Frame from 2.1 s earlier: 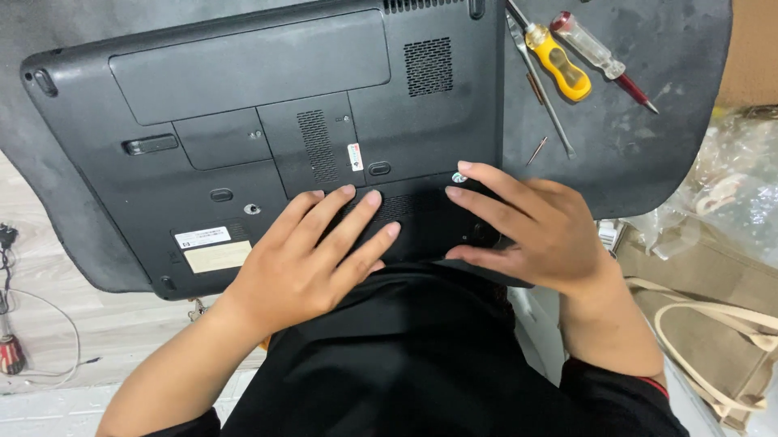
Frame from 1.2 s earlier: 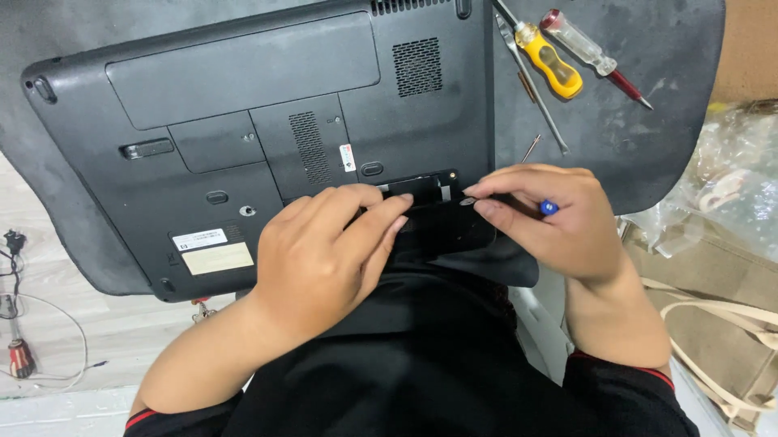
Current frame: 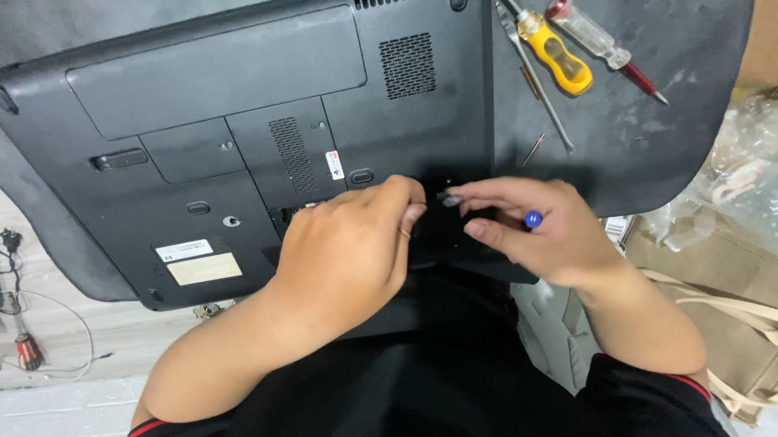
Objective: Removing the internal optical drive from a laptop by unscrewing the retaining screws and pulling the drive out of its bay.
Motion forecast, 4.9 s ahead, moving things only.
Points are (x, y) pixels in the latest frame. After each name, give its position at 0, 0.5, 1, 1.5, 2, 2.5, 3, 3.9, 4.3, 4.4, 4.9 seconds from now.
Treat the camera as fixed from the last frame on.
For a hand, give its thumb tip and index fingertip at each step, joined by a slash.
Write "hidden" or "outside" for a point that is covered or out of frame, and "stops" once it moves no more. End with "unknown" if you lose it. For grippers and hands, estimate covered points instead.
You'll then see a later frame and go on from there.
black vented laptop cover panel: (423, 231) (377, 230) (392, 229) (383, 232) (380, 235) (376, 232) stops
black precision screwdriver with blue cap: (530, 218) (564, 237) (566, 262) (559, 258) (551, 254) (532, 255) (521, 261) (515, 249) (549, 254) (614, 278) (518, 272)
left hand: (405, 210)/(408, 205) (431, 204)/(453, 205) (464, 265)/(463, 221) (463, 268)/(459, 225) (456, 259)/(458, 208) (452, 269)/(451, 211) (452, 252)/(454, 210) (371, 279)/(400, 245) (429, 259)/(432, 251) (435, 256)/(445, 244) (437, 255)/(456, 237)
right hand: (470, 226)/(457, 195) (509, 221)/(512, 186) (515, 248)/(511, 223) (523, 252)/(516, 231) (515, 249)/(508, 231) (491, 250)/(487, 235) (470, 239)/(468, 230) (437, 248)/(453, 209) (527, 264)/(530, 227) (598, 284)/(595, 276) (546, 296)/(534, 281)

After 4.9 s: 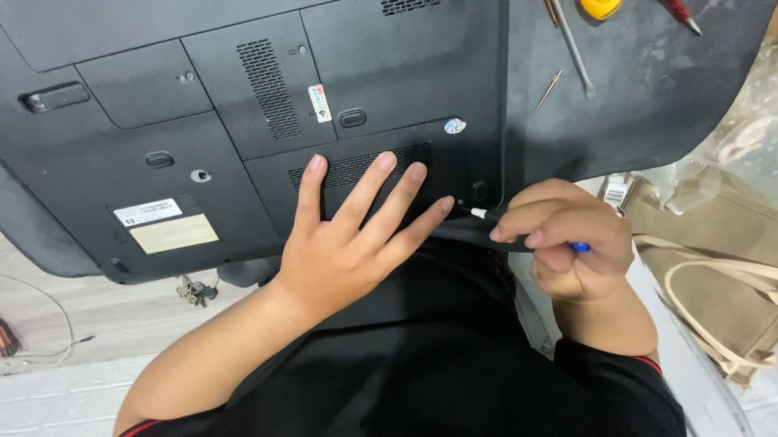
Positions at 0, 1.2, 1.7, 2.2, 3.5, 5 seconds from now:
black precision screwdriver with blue cap: (520, 228) (490, 229) (490, 225) (489, 222) (476, 227) (494, 219)
left hand: (429, 215)/(449, 193) (424, 217)/(449, 194) (434, 211)/(445, 191) (434, 211)/(448, 190) (460, 185)/(461, 211) (441, 200)/(448, 188)
right hand: (553, 252)/(537, 237) (513, 252)/(485, 262) (437, 271)/(457, 215) (454, 268)/(457, 213) (500, 277)/(489, 237) (526, 227)/(506, 229)

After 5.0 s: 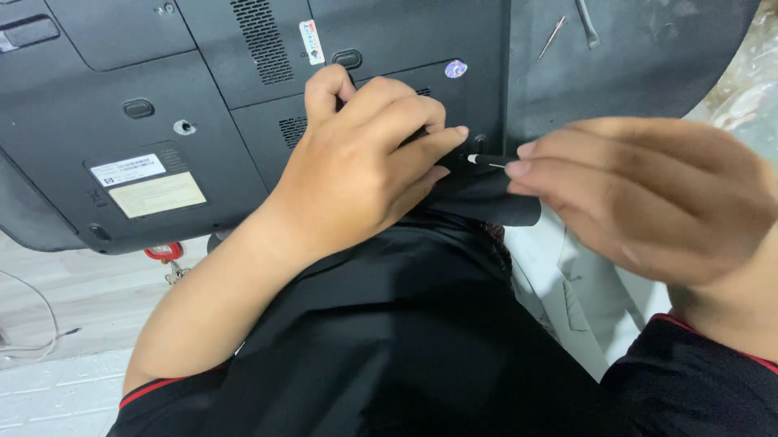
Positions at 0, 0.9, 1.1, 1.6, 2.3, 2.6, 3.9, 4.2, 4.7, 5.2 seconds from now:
black precision screwdriver with blue cap: (504, 161) (496, 180) (494, 183) (508, 200) (515, 208) (515, 203) hidden (511, 199) stops
left hand: (446, 156)/(455, 139) (482, 193)/(466, 192) (485, 178)/(475, 186) (496, 197)/(490, 193) (514, 217)/(505, 201) (501, 188)/(511, 194) (497, 188)/(516, 187) (500, 185)/(502, 187) (506, 198)/(513, 195) (518, 212)/(517, 191)
right hand: (538, 166)/(517, 171) (497, 208)/(496, 179) (494, 218)/(497, 188) (474, 203)/(572, 218) (482, 234)/(602, 234) (485, 249)/(544, 204) (570, 194)/(510, 201) (460, 241)/(588, 221) (499, 205)/(595, 229) (501, 197)/(584, 219)

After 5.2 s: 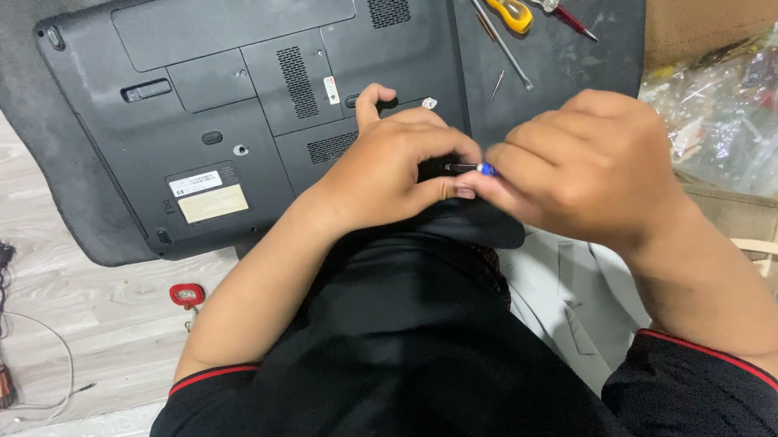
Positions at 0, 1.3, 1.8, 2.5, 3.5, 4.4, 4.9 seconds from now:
left hand: (476, 182)/(475, 169) (460, 165)/(468, 164) (463, 167)/(458, 173) (453, 160)/(458, 172) (459, 157)/(462, 160) (459, 163)/(469, 162) (458, 169)/(468, 168)
right hand: (460, 166)/(519, 176) (502, 139)/(486, 152) (448, 173)/(499, 157) (474, 173)/(459, 158) (440, 195)/(498, 155) (466, 166)/(483, 162) (491, 159)/(475, 170)

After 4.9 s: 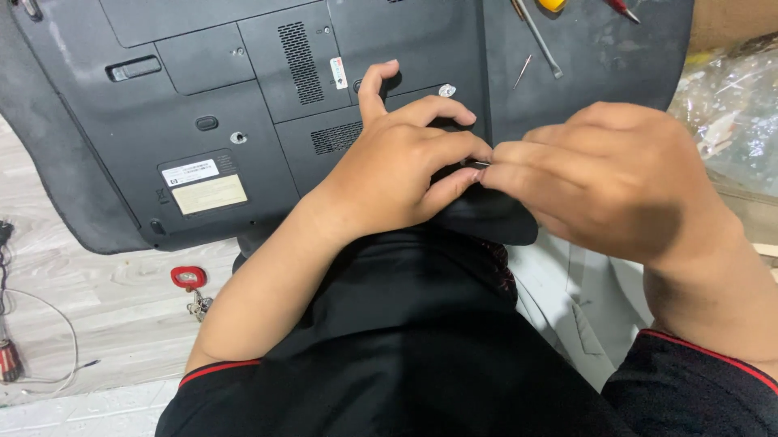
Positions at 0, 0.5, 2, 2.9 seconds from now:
black precision screwdriver with blue cap: (484, 164) (483, 166) (566, 177) (683, 137)
left hand: (473, 167)/(484, 166) (475, 159)/(476, 159) (418, 189)/(433, 115) (351, 221)/(332, 157)
right hand: (513, 159)/(494, 171) (498, 167)/(507, 163) (609, 162)/(601, 168) (746, 127)/(712, 122)

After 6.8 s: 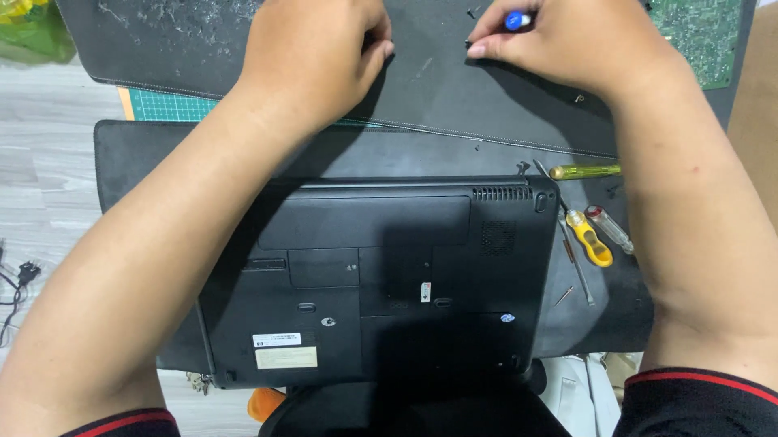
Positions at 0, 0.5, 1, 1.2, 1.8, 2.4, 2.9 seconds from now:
black precision screwdriver with blue cap: (517, 21) (513, 20) (509, 20) (557, 19) (687, 389) outside outside
small black screw: hidden hidden (472, 47) (500, 39) hidden hidden hidden
left hand: (382, 45)/(373, 44) (380, 52)/(375, 51) (379, 62)/(373, 67) (371, 90)/(368, 95) (423, 365)/(438, 346) (475, 428)/(484, 377) (488, 406)/(477, 387)

